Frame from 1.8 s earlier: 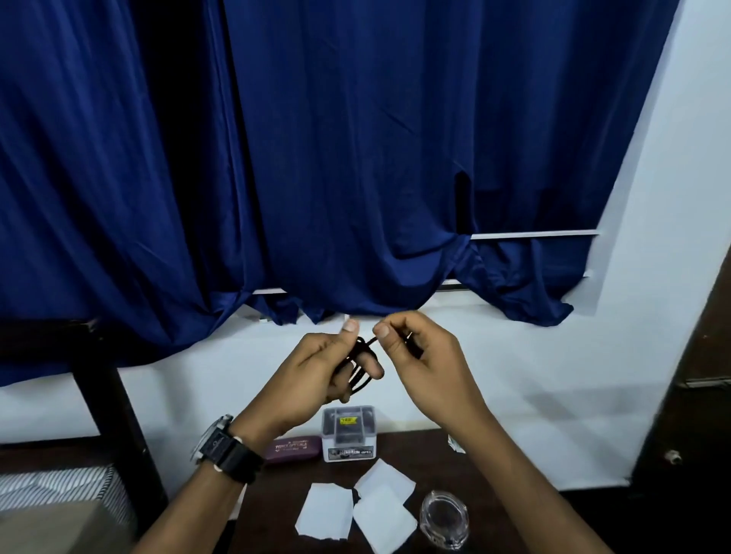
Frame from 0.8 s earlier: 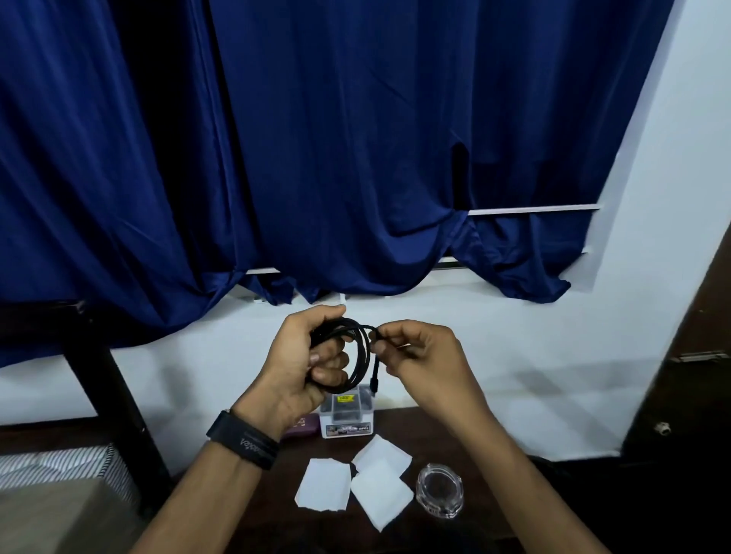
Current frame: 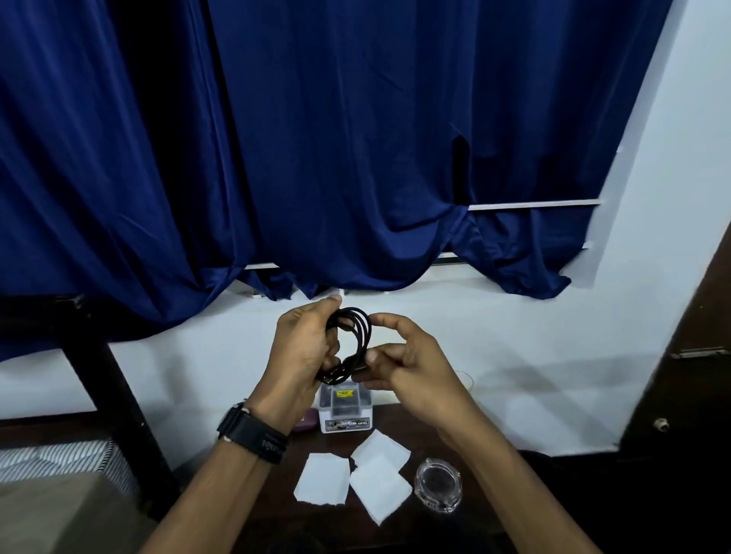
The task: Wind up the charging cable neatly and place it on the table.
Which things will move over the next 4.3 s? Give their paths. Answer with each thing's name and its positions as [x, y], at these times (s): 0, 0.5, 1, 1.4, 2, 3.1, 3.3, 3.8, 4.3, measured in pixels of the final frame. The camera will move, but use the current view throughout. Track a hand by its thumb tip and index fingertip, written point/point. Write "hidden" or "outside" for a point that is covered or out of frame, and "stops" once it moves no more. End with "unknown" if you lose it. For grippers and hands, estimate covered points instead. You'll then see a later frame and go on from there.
black charging cable: [347, 340] [343, 322] [336, 322] [360, 331] [381, 366] [381, 403] [380, 401] [380, 399] [374, 399]
left hand: [337, 296]/[345, 325] [322, 285]/[339, 312] [312, 283]/[314, 300] [327, 286]/[350, 315] [350, 362]/[355, 354] [344, 424]/[343, 418] [343, 423]/[342, 417] [336, 419]/[336, 416] [318, 448]/[310, 435]
right hand: [370, 350]/[368, 320] [343, 359]/[347, 344] [342, 403]/[352, 397] [349, 362]/[352, 351] [388, 378]/[382, 368] [386, 412]/[387, 414] [387, 407]/[389, 414] [386, 401]/[398, 413] [393, 431]/[398, 422]

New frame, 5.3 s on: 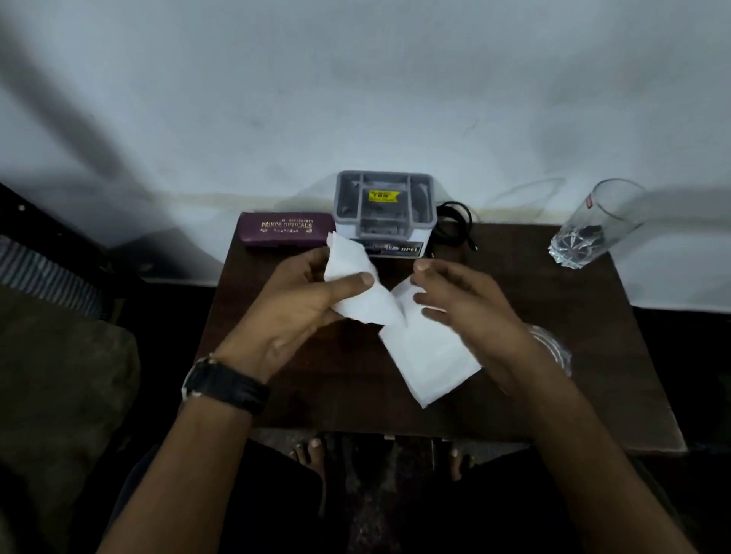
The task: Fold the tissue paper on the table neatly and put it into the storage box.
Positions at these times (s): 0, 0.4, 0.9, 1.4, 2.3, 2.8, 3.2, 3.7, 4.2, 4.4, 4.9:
white tissue paper: [360, 286] [387, 273] [393, 271] [396, 268] [402, 268] [395, 275] [391, 270] [365, 271] [407, 317] [408, 312] [396, 279]
left hand: [369, 279]/[362, 257] [383, 274]/[371, 236] [381, 255]/[386, 251] [390, 259]/[389, 245] [390, 257]/[394, 255] [385, 252]/[389, 246] [379, 255]/[376, 236] [347, 238]/[354, 235] [387, 235]/[421, 274] [419, 297]/[421, 286] [394, 269]/[399, 256]
right hand: [412, 266]/[408, 268] [407, 266]/[405, 253] [413, 257]/[413, 244] [415, 257]/[423, 236] [459, 223]/[440, 220] [418, 258]/[427, 235] [414, 260]/[420, 248] [447, 258]/[443, 246] [410, 278]/[405, 271] [414, 275]/[407, 269] [418, 258]/[412, 246]

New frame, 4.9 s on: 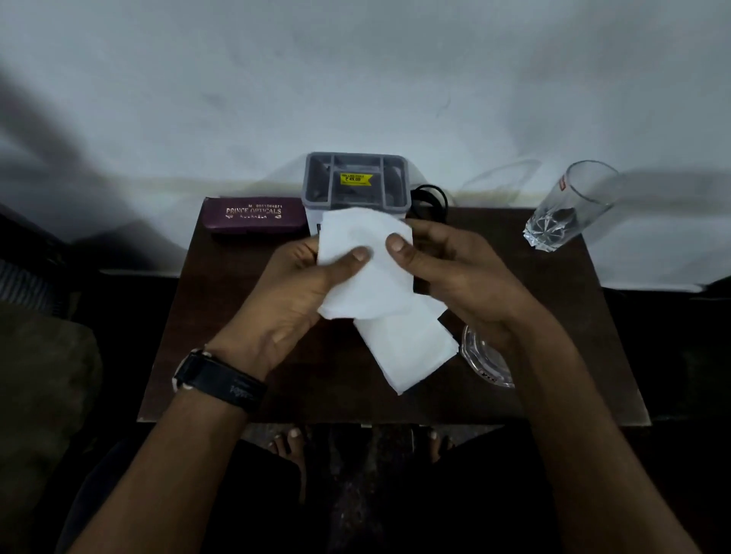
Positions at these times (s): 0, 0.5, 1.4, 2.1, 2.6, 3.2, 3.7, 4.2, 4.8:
white tissue paper: [365, 264] [317, 248] [297, 273] hidden hidden hidden hidden hidden hidden
white tissue paper: [427, 306] [427, 306] [396, 306] [347, 329] [370, 317] [357, 301] [339, 286] [290, 278] [287, 276]
white tissue paper: [407, 346] [407, 346] [407, 346] [407, 346] [407, 346] [407, 346] [407, 346] [392, 343] [389, 342]
left hand: [365, 253]/[371, 240] [325, 238]/[315, 221] [309, 263]/[297, 245] [350, 292]/[364, 282] [339, 230]/[378, 248] [358, 270]/[363, 255] [360, 261]/[358, 241] [311, 246]/[299, 228] [308, 247]/[295, 230]
right hand: [389, 242]/[385, 229] [411, 254]/[430, 219] [404, 287]/[417, 280] [379, 304]/[363, 243] [388, 291]/[393, 213] [398, 237]/[416, 196] [376, 253]/[364, 248] [382, 340]/[405, 299] [382, 337]/[388, 304]

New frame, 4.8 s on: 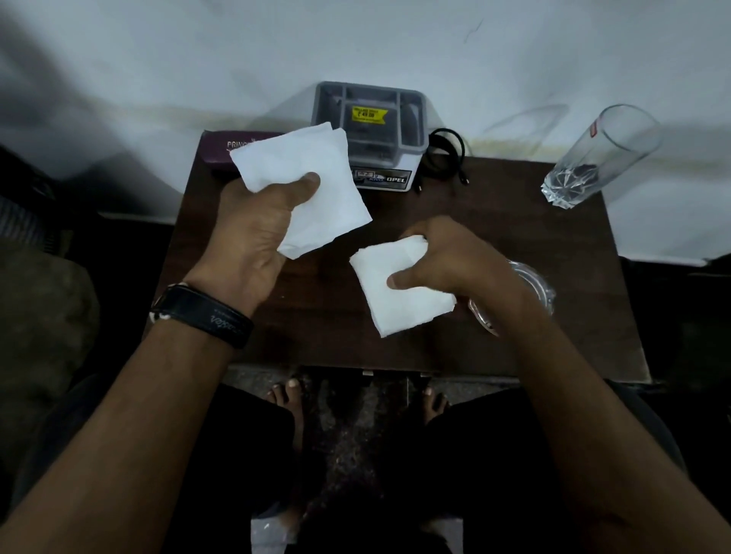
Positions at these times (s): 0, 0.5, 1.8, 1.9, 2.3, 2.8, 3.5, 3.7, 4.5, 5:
white tissue paper: [304, 188] [318, 188] hidden hidden hidden hidden hidden hidden hidden hidden
white tissue paper: [400, 286] [384, 213] [380, 183] [391, 168] [389, 194] [385, 194] [383, 175] [392, 188] [371, 191] [382, 152]
left hand: [318, 181]/[304, 163] [359, 227]/[369, 216] [357, 169]/[382, 168] [371, 188]/[376, 172] [350, 200]/[369, 178] [335, 138]/[371, 178] [355, 192]/[344, 170] [368, 205]/[358, 175] [342, 168]/[318, 142] [358, 176]/[338, 150]
right hand: [390, 285]/[397, 253] [386, 221]/[385, 177] [392, 201]/[390, 185] [402, 193]/[398, 179] [417, 209]/[400, 174] [417, 205]/[400, 186] [403, 176]/[426, 149] [373, 184]/[412, 151] [391, 252]/[385, 201] [410, 173]/[411, 164]

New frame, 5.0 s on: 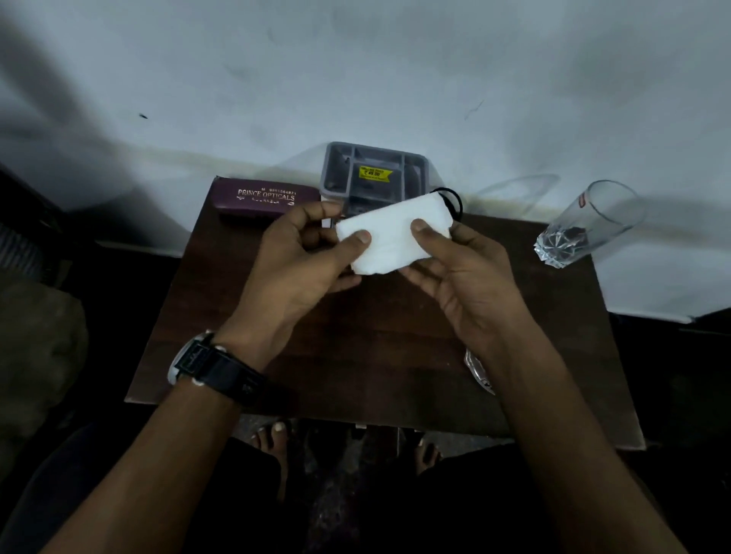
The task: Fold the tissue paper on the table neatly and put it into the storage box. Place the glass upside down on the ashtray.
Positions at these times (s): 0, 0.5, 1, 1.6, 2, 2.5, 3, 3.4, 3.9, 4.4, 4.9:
white tissue paper: [394, 233] [391, 243] [389, 249] [393, 235] [415, 116] [388, 117] [373, 131] [375, 141] [376, 147] [383, 149] [383, 149]
left hand: [365, 235]/[346, 209] [396, 265]/[371, 228] [366, 228]/[385, 234] [392, 264]/[355, 207] [379, 251]/[329, 209] [378, 253]/[335, 217] [380, 252]/[338, 217] [382, 253]/[342, 217] [385, 255]/[350, 224] [394, 262]/[366, 236] [438, 297]/[420, 269]
right hand: [413, 234]/[414, 225] [454, 213]/[387, 221] [401, 229]/[380, 223] [400, 234]/[415, 189] [426, 119]/[457, 71] [404, 112]/[429, 74] [384, 131]/[402, 86] [374, 164]/[394, 123] [390, 148]/[392, 112] [407, 158]/[417, 112] [457, 226]/[463, 193]

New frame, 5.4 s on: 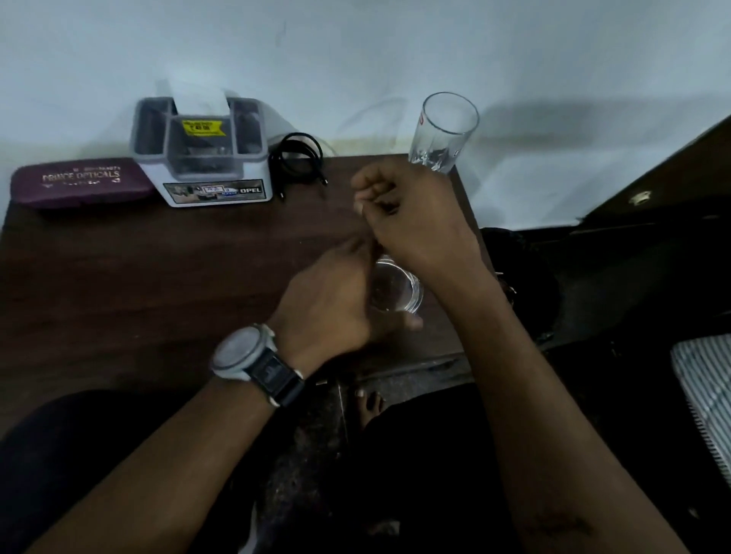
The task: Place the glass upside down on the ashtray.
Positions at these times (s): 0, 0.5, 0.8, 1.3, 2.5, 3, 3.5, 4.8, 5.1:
clear glass ashtray: [392, 288] [391, 286] [351, 204] [355, 220] [359, 232] [359, 232] [359, 232] [360, 235] [378, 213]
tall clear drinking glass: [442, 134] [442, 134] [442, 134] [442, 134] [439, 141] [431, 141] [381, 173] [370, 206] [391, 186]
left hand: [427, 322]/[392, 258] [410, 327]/[394, 242] [395, 227]/[317, 161] [353, 267]/[304, 155] [320, 253]/[294, 196] [323, 252]/[297, 200] [333, 265]/[311, 208] [326, 257]/[303, 210] [323, 256]/[300, 209]
right hand: [372, 204]/[359, 187] [386, 199]/[377, 181] [400, 144]/[401, 147] [335, 236]/[369, 171] [407, 148]/[472, 123] [403, 148]/[459, 117] [368, 204]/[391, 144] [353, 273]/[385, 174] [372, 253]/[403, 167]

